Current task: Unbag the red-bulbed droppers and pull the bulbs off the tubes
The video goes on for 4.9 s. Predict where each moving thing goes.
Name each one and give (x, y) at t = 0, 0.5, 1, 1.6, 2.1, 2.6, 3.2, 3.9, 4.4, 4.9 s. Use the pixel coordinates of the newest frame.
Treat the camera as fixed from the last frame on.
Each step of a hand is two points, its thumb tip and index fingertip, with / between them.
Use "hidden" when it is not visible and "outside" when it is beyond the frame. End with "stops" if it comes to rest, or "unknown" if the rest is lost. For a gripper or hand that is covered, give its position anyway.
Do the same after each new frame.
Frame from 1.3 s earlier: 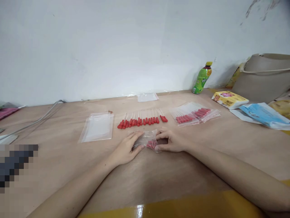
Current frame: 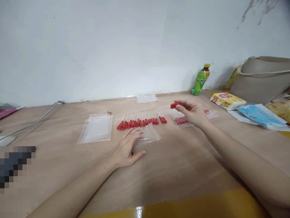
clear zip bag: (147, 136) (150, 138) (151, 138) (148, 139) (146, 142) (125, 135) (100, 126) (97, 129) stops
clear zip bag: (181, 119) (181, 119) (181, 119) (181, 119) (180, 116) (180, 115) (179, 115) (139, 150) (143, 147) (144, 148)
bunch of red-bulbed droppers: (171, 107) (158, 116) (165, 117) (164, 119) hidden hidden hidden hidden hidden hidden
left hand: (144, 152)/(144, 137) (146, 158)/(153, 145) (146, 157)/(153, 146) (143, 153)/(148, 140) (140, 141)/(137, 135) unknown
right hand: (177, 106)/(174, 102) (159, 118)/(153, 117) (164, 114)/(162, 115) (160, 144)/(157, 143) (176, 125)/(179, 120) (178, 123)/(180, 123) (187, 109)/(186, 114) (156, 141)/(155, 138) (155, 143)/(156, 135) (154, 141)/(153, 139)

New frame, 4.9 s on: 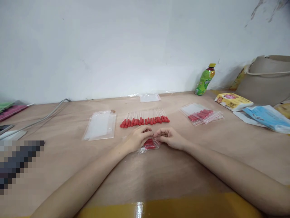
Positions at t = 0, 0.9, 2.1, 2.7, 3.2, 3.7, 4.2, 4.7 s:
bunch of red-bulbed droppers: hidden hidden hidden hidden (148, 136) (150, 135) (164, 126) (173, 111)
left hand: (150, 135)/(154, 137) (151, 135)/(150, 137) (143, 148)/(146, 131) (143, 146)/(145, 130) (144, 146)/(146, 132) stops
right hand: (156, 139)/(155, 137) (158, 135)/(155, 137) (153, 137)/(152, 136) (153, 139)/(151, 136) (153, 138)/(149, 138) (153, 137)/(152, 137) (169, 125)/(169, 124) (177, 115)/(173, 113)

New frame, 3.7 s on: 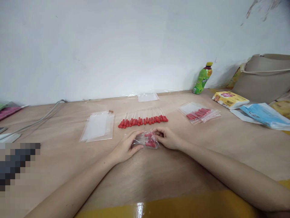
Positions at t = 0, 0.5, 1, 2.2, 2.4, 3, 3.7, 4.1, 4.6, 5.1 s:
bunch of red-bulbed droppers: (149, 136) (162, 127) (172, 111) (169, 117) (169, 117) (169, 117) (169, 117) (169, 117) hidden hidden
bunch of red-bulbed droppers: (148, 144) (148, 144) (148, 144) (148, 143) (148, 141) (149, 139) (158, 130) (173, 105) (165, 113) (163, 112)
right hand: (152, 137)/(150, 137) (168, 124)/(167, 123) (175, 114)/(172, 112) (155, 145)/(150, 143) (154, 150)/(150, 142) (154, 141)/(148, 140) (162, 126)/(160, 124) (175, 106)/(175, 103) (168, 116)/(163, 114) (165, 115)/(162, 113)

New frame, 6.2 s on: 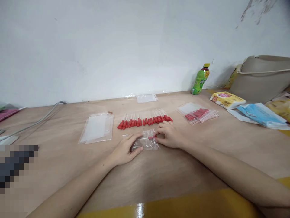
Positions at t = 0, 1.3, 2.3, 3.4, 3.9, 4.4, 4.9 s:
clear zip bag: (145, 141) (145, 143) (125, 132) (97, 128) stops
clear zip bag: (190, 113) (190, 113) (190, 111) (145, 143) (145, 142) (145, 142) (142, 145)
left hand: (142, 148)/(144, 134) (143, 154)/(147, 135) (119, 127)/(117, 123) (145, 150)/(149, 138) (145, 150)/(145, 135) (145, 150)/(146, 134) (146, 137)/(154, 134)
right hand: (154, 139)/(155, 137) (153, 150)/(149, 145) (197, 115)/(196, 114) (158, 136)/(157, 136) (157, 142)/(155, 139) (155, 139)/(156, 139) (157, 142)/(152, 143)

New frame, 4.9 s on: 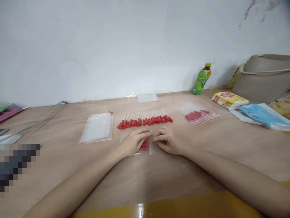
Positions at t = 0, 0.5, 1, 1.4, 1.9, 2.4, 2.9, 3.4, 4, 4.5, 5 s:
clear zip bag: (141, 145) (142, 146) (142, 147) (140, 141) (145, 140) (144, 138) (145, 140) (147, 140) stops
bunch of red-bulbed droppers: hidden hidden hidden hidden hidden (147, 136) (152, 137) (155, 133) (171, 108) (148, 116) (152, 118)
left hand: (146, 137)/(154, 134) (149, 139)/(153, 138) (149, 140)/(147, 143) (141, 132)/(146, 131) (143, 147)/(146, 133) (141, 145)/(142, 130) (141, 146)/(144, 135) (142, 146)/(144, 136) (143, 147)/(145, 135) (145, 148)/(148, 136) (145, 148)/(148, 136)
right hand: (157, 142)/(152, 143) (155, 140)/(153, 144) (154, 139)/(155, 144) (157, 139)/(155, 142) (155, 138)/(150, 139) (150, 143)/(147, 135) (153, 142)/(151, 139) (158, 140)/(155, 132) (174, 104)/(172, 102) (149, 117)/(144, 116) (160, 122)/(158, 122)

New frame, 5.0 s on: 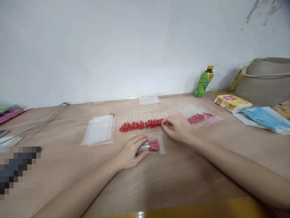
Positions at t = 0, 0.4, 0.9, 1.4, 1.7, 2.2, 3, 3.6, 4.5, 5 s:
clear zip bag: (152, 144) (151, 144) (149, 145) (151, 144) (154, 145) (154, 144) hidden hidden (147, 150) (116, 122)
bunch of red-bulbed droppers: (151, 146) (152, 145) (152, 145) (157, 143) (164, 139) (167, 134) (149, 119) (155, 121) stops
left hand: (148, 152)/(150, 139) (145, 147)/(149, 137) (146, 148)/(148, 136) (147, 150)/(150, 137) (147, 151)/(150, 138) (147, 155)/(153, 144) unknown
right hand: (163, 125)/(161, 125) (158, 147)/(155, 139) (158, 151)/(155, 143) (159, 150)/(157, 144) (166, 144)/(163, 137) (169, 131)/(170, 129) (148, 116)/(146, 116) (151, 122)/(150, 117) (180, 122)/(179, 121) (192, 119)/(198, 112)

